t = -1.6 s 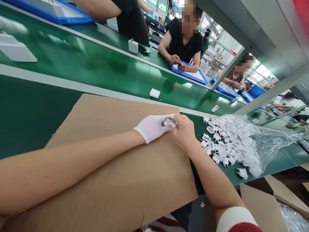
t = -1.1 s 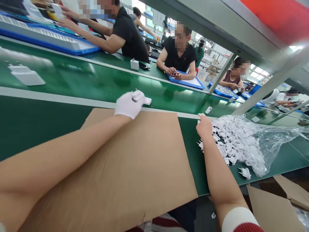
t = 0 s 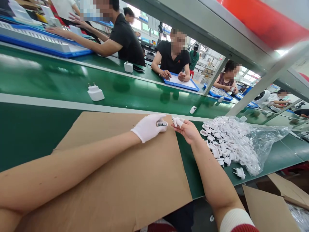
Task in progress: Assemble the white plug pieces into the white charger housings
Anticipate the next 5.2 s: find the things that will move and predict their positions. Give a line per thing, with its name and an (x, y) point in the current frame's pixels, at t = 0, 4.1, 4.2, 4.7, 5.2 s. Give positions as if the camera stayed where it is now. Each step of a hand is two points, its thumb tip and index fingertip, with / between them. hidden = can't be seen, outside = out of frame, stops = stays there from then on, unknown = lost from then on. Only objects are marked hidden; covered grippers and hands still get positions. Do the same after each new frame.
white charger housing: (162, 125) hidden hidden (62, 91) (62, 91)
white two-pin plug piece: (178, 122) hidden hidden (56, 84) (56, 84)
white charger housing: (193, 110) (193, 110) (193, 110) (138, 103) (156, 127)
white two-pin plug piece: hidden (197, 131) (192, 126) (163, 134) (164, 126)
right hand: (173, 121)/(175, 120) (199, 131)/(199, 132) (191, 127)/(193, 128) (168, 132)/(171, 130) (168, 125)/(170, 122)

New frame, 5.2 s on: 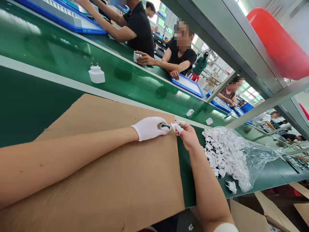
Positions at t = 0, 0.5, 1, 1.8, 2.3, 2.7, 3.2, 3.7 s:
white charger housing: (165, 128) (166, 128) (165, 127) (163, 126) (166, 127) (135, 93) (124, 85) (124, 85)
white two-pin plug piece: (177, 128) (175, 126) (168, 127) (166, 126) (169, 124) (136, 86) (126, 79) (126, 79)
white charger housing: (190, 113) (190, 113) (190, 113) (190, 113) (190, 113) (190, 113) (158, 96) (172, 128)
white two-pin plug piece: hidden hidden hidden hidden hidden (200, 143) (188, 132) (190, 130)
left hand: (167, 131)/(166, 130) (168, 133)/(166, 129) (169, 132)/(164, 132) (170, 132)/(166, 131) (167, 127)/(162, 127) (142, 88)/(133, 94) (155, 103)/(156, 96) (168, 132)/(168, 127)
right hand: (174, 127)/(175, 123) (174, 126)/(177, 123) (175, 130)/(168, 122) (174, 131)/(167, 125) (179, 131)/(179, 123) (201, 146)/(198, 142) (177, 134)/(181, 128) (181, 126)/(183, 121)

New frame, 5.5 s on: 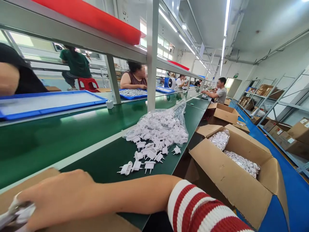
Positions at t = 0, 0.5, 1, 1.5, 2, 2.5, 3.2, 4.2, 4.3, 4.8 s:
white charger housing: hidden (33, 206) (1, 214) hidden hidden hidden hidden hidden hidden hidden
white two-pin plug piece: hidden (38, 202) (2, 205) hidden hidden hidden hidden hidden hidden hidden
white two-pin plug piece: hidden hidden hidden hidden (104, 177) (76, 194) outside outside outside outside

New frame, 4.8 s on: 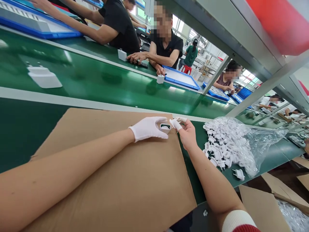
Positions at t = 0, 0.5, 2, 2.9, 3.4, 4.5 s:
white charger housing: (165, 128) (166, 125) (104, 78) stops
white two-pin plug piece: (175, 124) (169, 125) (101, 70) stops
left hand: (169, 136)/(169, 121) (171, 132)/(167, 132) (150, 97)/(150, 96) (170, 127)/(158, 129) (172, 128)/(159, 131) (172, 128)/(160, 132)
right hand: (173, 122)/(176, 120) (171, 128)/(167, 127) (164, 131)/(164, 122) (166, 132)/(165, 129) (168, 134)/(164, 131) (168, 135)/(164, 130)

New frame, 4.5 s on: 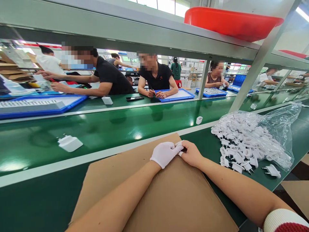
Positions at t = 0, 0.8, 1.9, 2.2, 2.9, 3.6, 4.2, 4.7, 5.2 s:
white charger housing: (199, 120) (199, 120) (199, 120) (199, 120) (199, 120) (199, 120) (142, 134) (141, 132) (140, 131)
left hand: (181, 145)/(172, 154) (182, 145)/(172, 154) (182, 145)/(172, 154) (182, 145)/(172, 154) (182, 144)/(172, 154) (163, 138)/(155, 129) (161, 138)/(149, 129) (149, 133)/(131, 125) (144, 132)/(140, 132)
right hand: (181, 153)/(175, 151) (180, 153)/(175, 151) (180, 153)/(176, 151) (181, 153)/(175, 151) (180, 153)/(175, 151) (195, 139)/(193, 134) (210, 138)/(209, 132) (212, 138)/(212, 130) (207, 144)/(202, 139)

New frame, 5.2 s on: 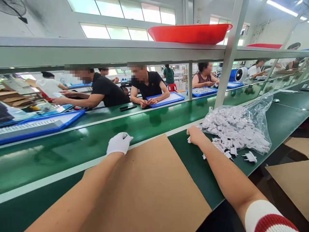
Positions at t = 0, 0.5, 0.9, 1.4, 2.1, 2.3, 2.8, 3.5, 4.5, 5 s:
white charger housing: (125, 137) (153, 153) (148, 153) (148, 153) (145, 154) (147, 153) (149, 153) (115, 140) (97, 148) (97, 148)
white two-pin plug piece: (189, 139) (167, 143) (160, 146) (156, 149) (148, 151) (150, 150) (149, 150) (113, 137) (93, 145) (93, 145)
white charger housing: hidden (175, 122) (175, 122) (175, 122) (175, 122) (175, 122) (175, 122) (175, 122) (167, 125) (154, 148)
white two-pin plug piece: hidden hidden hidden hidden hidden hidden hidden (177, 141) (165, 158) (167, 142)
left hand: (132, 137)/(129, 138) (164, 155)/(161, 144) (162, 157)/(163, 146) (162, 161)/(163, 147) (165, 154)/(157, 157) (165, 153)/(162, 153) (166, 153)/(162, 153) (127, 135)/(105, 136) (170, 129)/(172, 125) (165, 149)/(162, 152)
right hand: (192, 141)/(187, 136) (176, 144)/(172, 137) (171, 147)/(169, 145) (165, 150)/(166, 146) (166, 150)/(157, 150) (168, 151)/(161, 152) (166, 149)/(161, 145) (178, 144)/(178, 143) (161, 165)/(161, 160) (163, 144)/(165, 140)

